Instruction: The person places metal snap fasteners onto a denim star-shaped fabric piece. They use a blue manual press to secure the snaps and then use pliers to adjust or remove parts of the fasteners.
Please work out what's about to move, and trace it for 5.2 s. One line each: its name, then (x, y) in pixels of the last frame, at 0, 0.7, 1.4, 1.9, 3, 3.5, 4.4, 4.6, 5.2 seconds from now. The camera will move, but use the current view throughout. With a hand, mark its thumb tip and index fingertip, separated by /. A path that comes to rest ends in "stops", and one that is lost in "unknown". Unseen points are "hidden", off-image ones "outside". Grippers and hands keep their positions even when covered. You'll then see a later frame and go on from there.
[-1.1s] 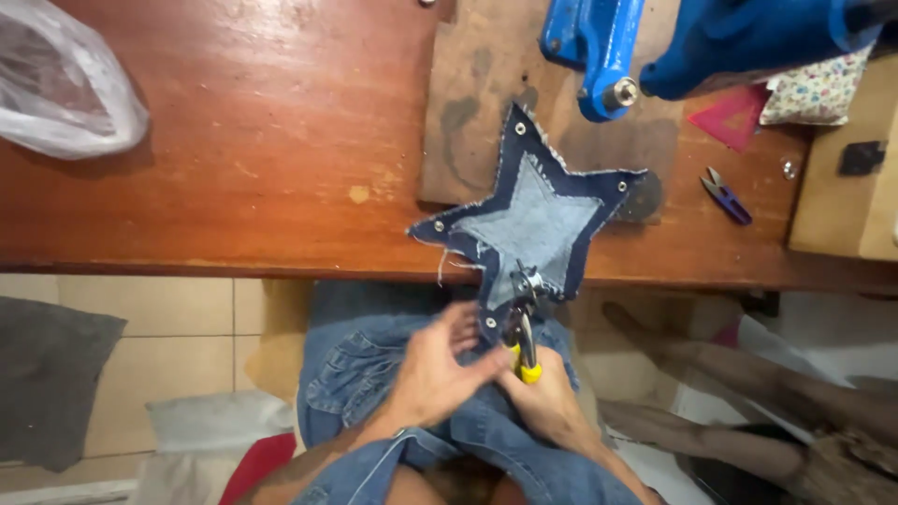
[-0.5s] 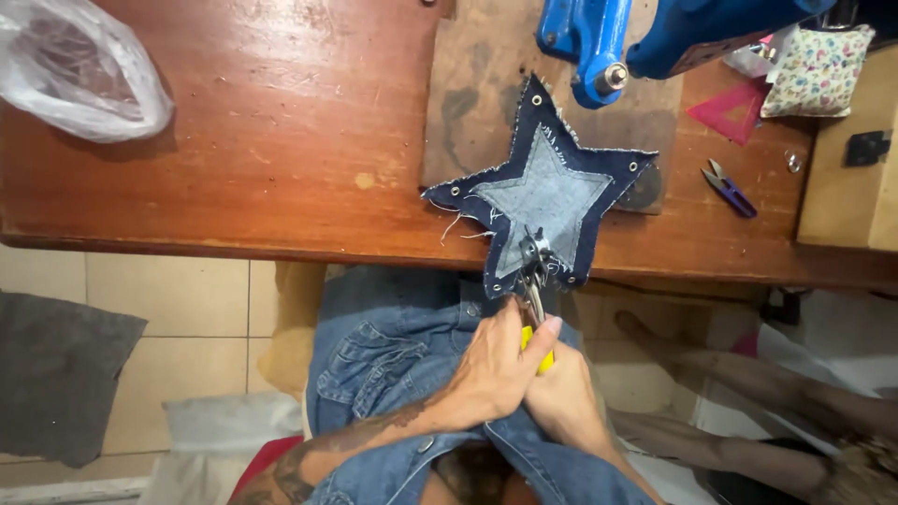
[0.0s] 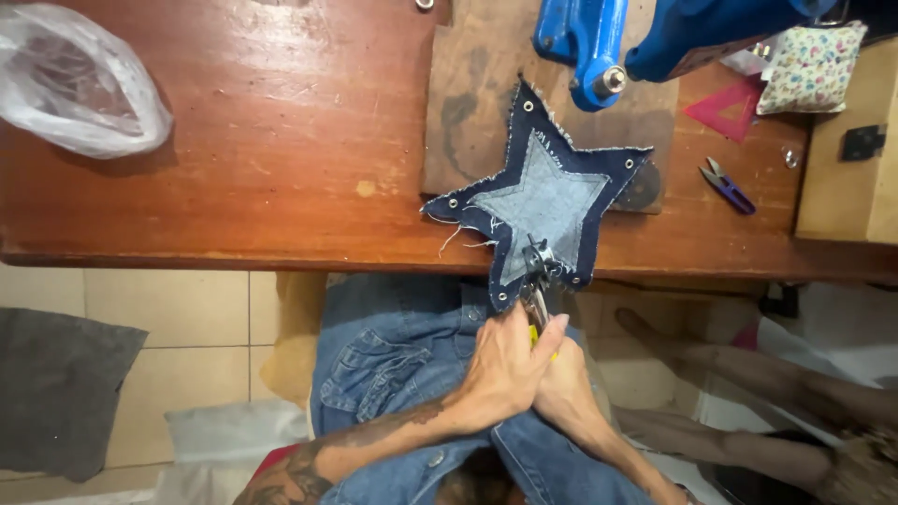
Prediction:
denim star-shaped fabric piece: (543, 203) (543, 203) (542, 220) (553, 220) (553, 230) (559, 243) (569, 248) (559, 245) (535, 224)
yellow-handled punch pliers: (537, 303) (534, 307) (537, 311) (537, 317) (535, 311) (547, 311) (556, 327) (557, 327) (620, 326)
left hand: (562, 316)/(536, 334) (566, 352)/(555, 354) (507, 278)/(506, 283) (517, 276)/(508, 283) (520, 280)/(502, 300) (518, 283)/(499, 297) (529, 291)/(514, 305) (527, 287)/(507, 311) (508, 265)/(507, 264)
right hand: (529, 435)/(528, 442) (533, 435)/(527, 440) (509, 371)/(507, 371) (514, 380)/(499, 366) (515, 364)/(533, 376) (546, 359)/(565, 364) (529, 388)/(518, 373) (532, 391)/(518, 370) (597, 380)/(577, 352)

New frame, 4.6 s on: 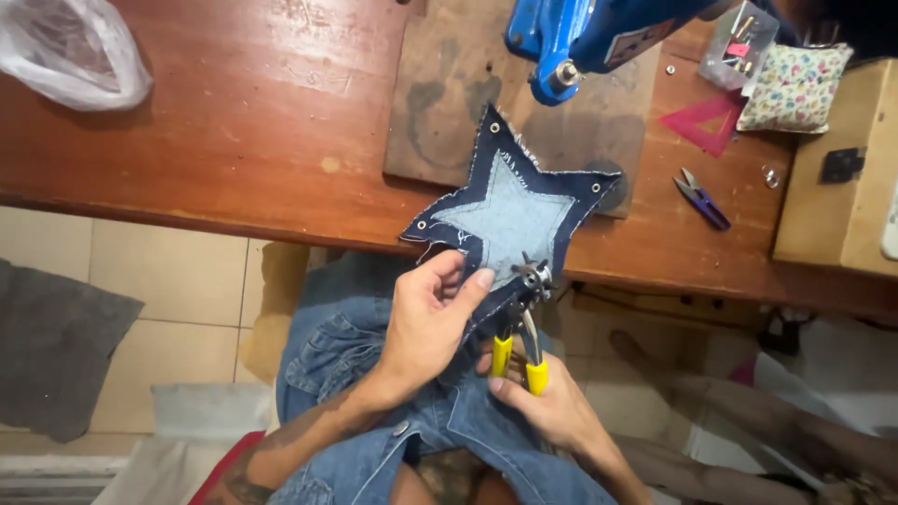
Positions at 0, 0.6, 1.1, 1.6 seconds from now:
denim star-shaped fabric piece: (505, 222) (485, 205) (489, 188) (479, 185)
yellow-handled punch pliers: (525, 323) (591, 330) (752, 314) (751, 119)
left hand: (488, 273)/(465, 295) (471, 250)/(472, 250) (468, 232)/(463, 241) (462, 223)/(454, 232)
right hand: (491, 383)/(481, 363) (561, 381)/(547, 354) (693, 350)/(703, 314) (721, 155)/(804, 145)

